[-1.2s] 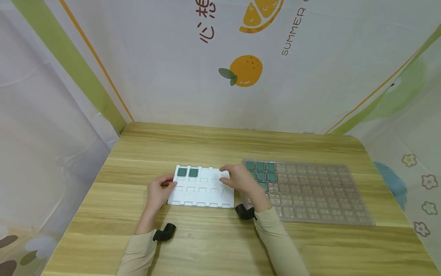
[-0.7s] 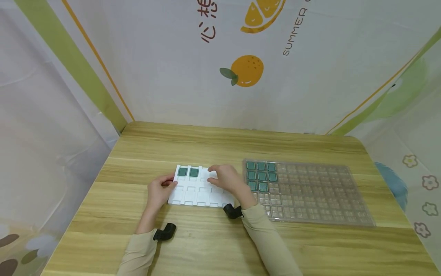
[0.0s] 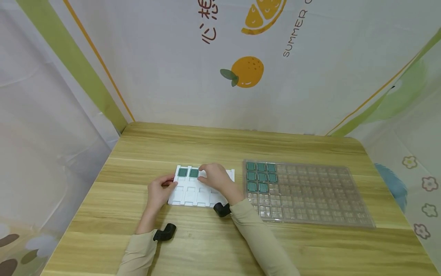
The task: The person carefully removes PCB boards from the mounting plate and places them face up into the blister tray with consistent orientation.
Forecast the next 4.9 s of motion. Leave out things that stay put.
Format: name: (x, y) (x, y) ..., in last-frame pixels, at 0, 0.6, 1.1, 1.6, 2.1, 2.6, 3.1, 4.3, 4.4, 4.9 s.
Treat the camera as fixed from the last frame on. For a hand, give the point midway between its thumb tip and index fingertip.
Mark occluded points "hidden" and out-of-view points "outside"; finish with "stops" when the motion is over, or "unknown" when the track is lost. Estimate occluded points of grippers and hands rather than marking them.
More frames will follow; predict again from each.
green square PCB board: (194, 173) (194, 173) (194, 173) (194, 173) (199, 172) (206, 172) (214, 172) (250, 177) (254, 177) (270, 183)
right hand: (195, 175) (192, 175) (191, 174) (191, 174) (195, 174) (203, 173) (211, 174) (247, 179) (251, 179) (268, 185)

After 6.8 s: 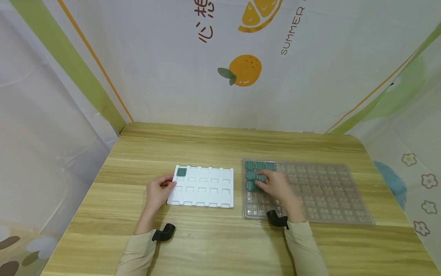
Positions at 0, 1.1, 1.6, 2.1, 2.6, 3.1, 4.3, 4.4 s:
green square PCB board: (181, 172) (181, 172) (181, 172) (181, 172) (181, 171) (180, 172) (196, 176) (199, 176)
right hand: (253, 179) (218, 174) (198, 174) (183, 174) (176, 173) (177, 174) (191, 177) (193, 178)

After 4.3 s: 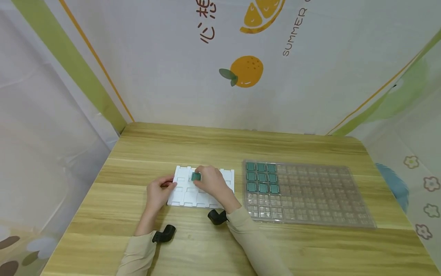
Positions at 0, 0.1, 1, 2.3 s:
green square PCB board: (196, 176) (199, 177) (227, 185) (264, 197)
right hand: (191, 178) (194, 179) (223, 186) (260, 200)

